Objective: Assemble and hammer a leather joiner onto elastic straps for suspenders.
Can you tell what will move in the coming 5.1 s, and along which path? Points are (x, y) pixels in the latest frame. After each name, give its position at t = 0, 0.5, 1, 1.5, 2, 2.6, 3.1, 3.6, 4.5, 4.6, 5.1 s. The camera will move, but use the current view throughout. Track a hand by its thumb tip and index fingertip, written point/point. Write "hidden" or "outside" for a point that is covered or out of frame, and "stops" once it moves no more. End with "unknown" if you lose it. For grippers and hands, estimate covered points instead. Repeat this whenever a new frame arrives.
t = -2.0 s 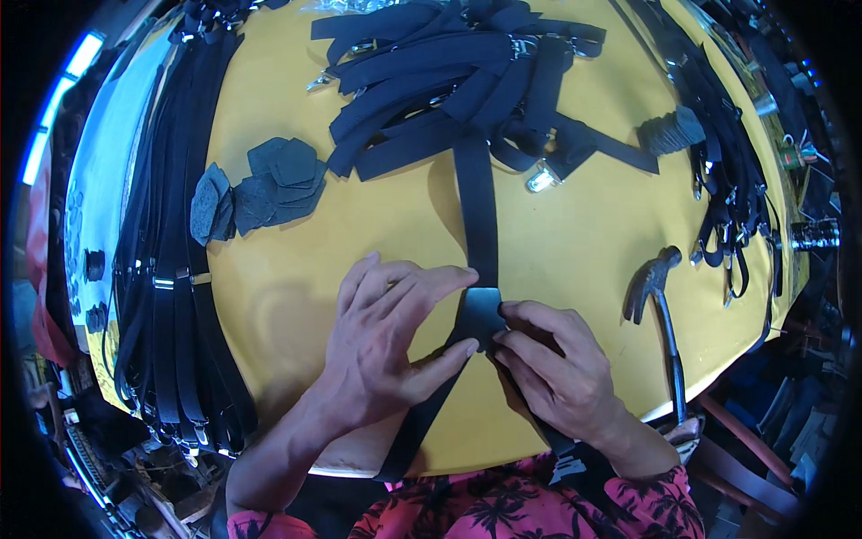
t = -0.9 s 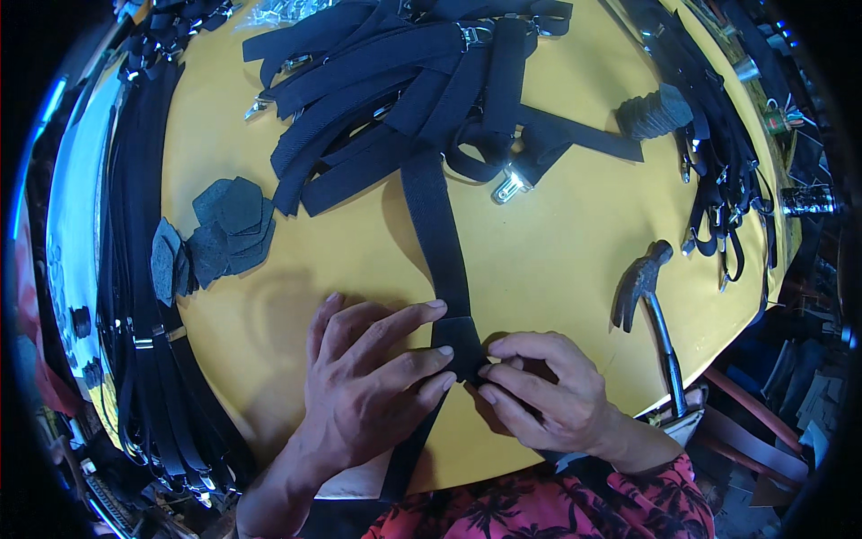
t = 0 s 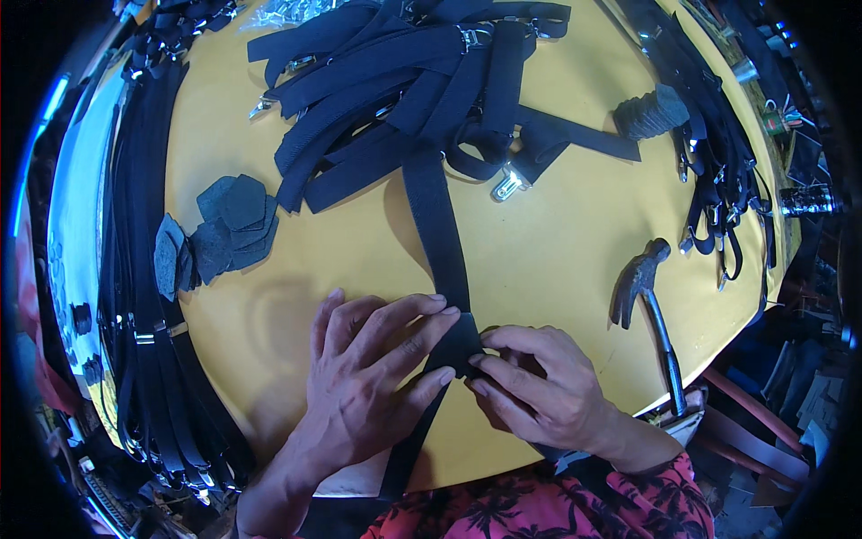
black Y-shaped suspenders with leather joiner: (458, 344) (458, 339) (461, 339) (463, 334) (450, 327) (447, 326) (449, 325) (448, 325) (446, 324) (443, 326) (445, 341)
left hand: (433, 376)/(445, 315) (441, 374)/(445, 306) (448, 375)/(437, 321) (438, 371)/(439, 342) (428, 351)/(428, 332) (435, 351)/(429, 330) (433, 354)/(433, 329) (433, 353)/(430, 331) (420, 353)/(431, 323) (419, 352)/(429, 325) (423, 357)/(432, 334)
right hand: (480, 384)/(478, 359) (485, 382)/(474, 359) (487, 381)/(471, 355) (485, 372)/(471, 348) (474, 352)/(463, 335) (467, 353)/(462, 329) (479, 342)/(463, 328) (473, 349)/(463, 330) (462, 349)/(467, 321) (463, 335)/(470, 312) (447, 337)/(459, 331)

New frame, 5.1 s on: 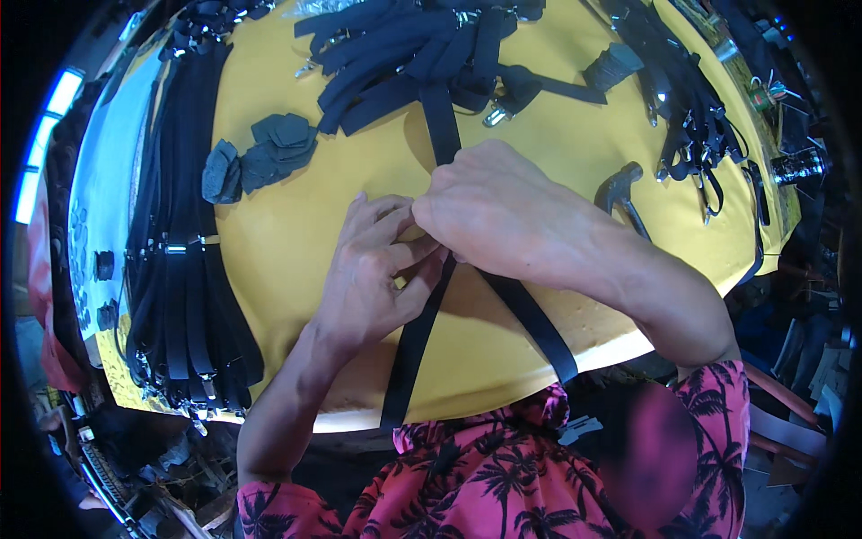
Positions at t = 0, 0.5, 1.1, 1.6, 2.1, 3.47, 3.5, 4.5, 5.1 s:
claw hammer with black grip: (636, 220) (637, 226) (564, 261) (596, 284) (555, 231) (499, 194) (496, 178) (480, 255) (514, 88)
black Y-shaped suspenders with leather joiner: (448, 243) (457, 225) (454, 224) (462, 224) (461, 223) (463, 222) (462, 221) (478, 236) (456, 228)
left hand: (430, 264)/(437, 241) (437, 248)/(437, 222) (411, 252)/(438, 223) (421, 249)/(445, 221) (448, 246)/(440, 220) (467, 285)/(463, 241) (467, 284)/(463, 240) (478, 290)/(473, 246) (461, 286)/(462, 245)
right hand: (449, 232)/(459, 227) (626, 240)/(649, 214) (561, 295)/(580, 271) (552, 294)/(572, 276) (555, 239)/(572, 233) (518, 206)/(545, 205) (523, 194)/(552, 195) (493, 232)/(534, 229) (519, 145)/(551, 172)

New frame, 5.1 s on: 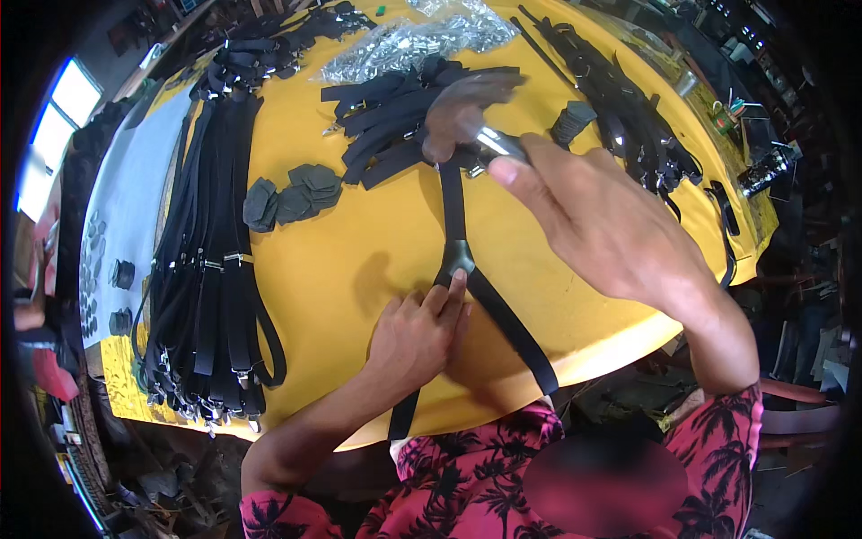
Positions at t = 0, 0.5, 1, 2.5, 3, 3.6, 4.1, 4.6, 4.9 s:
claw hammer with black grip: (496, 141) (527, 247) (511, 200) (532, 260) (577, 248) (466, 270) (547, 261) (503, 293) (504, 303)
left hand: (461, 309)/(462, 274) (463, 307)/(465, 272) (459, 307)/(460, 272) (415, 247)/(444, 204) (410, 257)/(445, 203) stops
right hand: (500, 180)/(528, 204) (516, 238)/(533, 251) (513, 212)/(536, 232) (530, 266)/(545, 268) (549, 272)/(559, 274) (485, 266)/(519, 268) (521, 273)/(538, 269) (520, 295)/(533, 291) (514, 306)/(534, 302)

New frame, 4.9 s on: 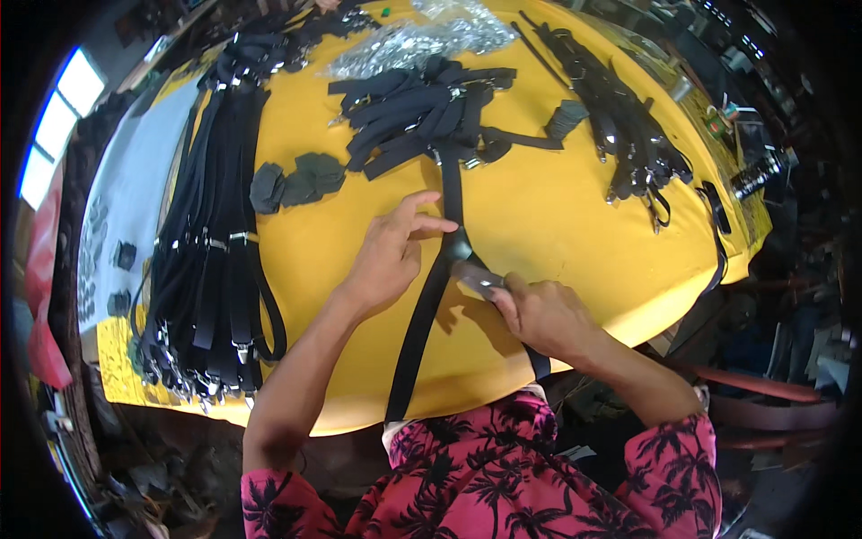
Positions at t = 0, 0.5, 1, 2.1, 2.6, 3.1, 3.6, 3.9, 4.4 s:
claw hammer with black grip: (489, 286) (523, 198) (501, 232) (569, 241) stops
black Y-shaped suspenders with leather joiner: (457, 247) (444, 250) (446, 250) (444, 274) (455, 351) (472, 361) (465, 341) (468, 345) (480, 347)
left hand: (404, 246)/(435, 198) (445, 272)/(431, 208) (444, 269)/(423, 212) (440, 286)/(435, 278) (398, 374)/(434, 314) (443, 374)/(469, 323) (410, 317)/(457, 301) (406, 323)/(456, 297) (482, 370)/(486, 351)
right hand: (499, 291)/(519, 289) (528, 212)/(530, 241) (501, 225)/(505, 243) (519, 249)/(526, 224) (502, 365)/(500, 289) (504, 368)/(491, 296) (518, 365)/(500, 296) (519, 368)/(503, 299) (496, 382)/(510, 305)

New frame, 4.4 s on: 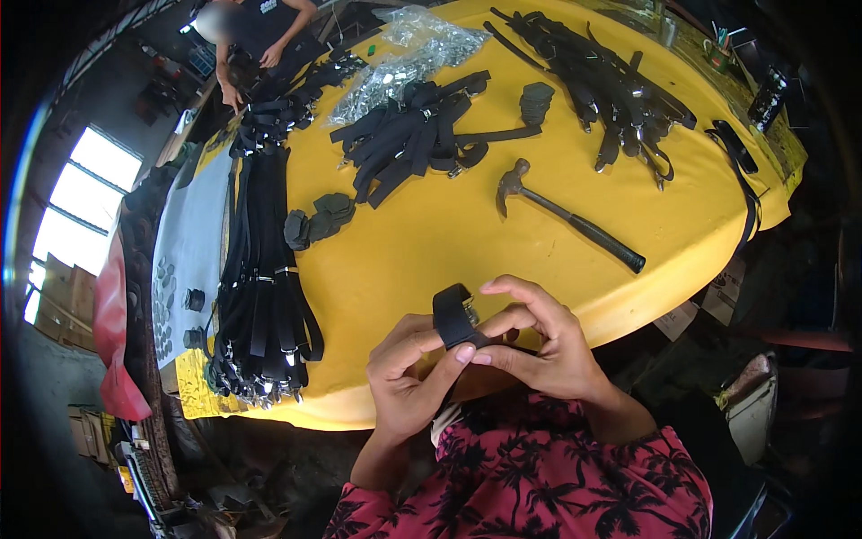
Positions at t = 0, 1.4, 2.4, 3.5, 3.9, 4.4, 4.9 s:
black Y-shaped suspenders with leather joiner: (458, 327) (775, 300) (739, 150) (731, 154) (730, 162) (732, 166) (719, 156)
left hand: (464, 349)/(464, 331) (599, 403)/(605, 386) (587, 368)/(598, 358) (589, 364)/(596, 355) stops

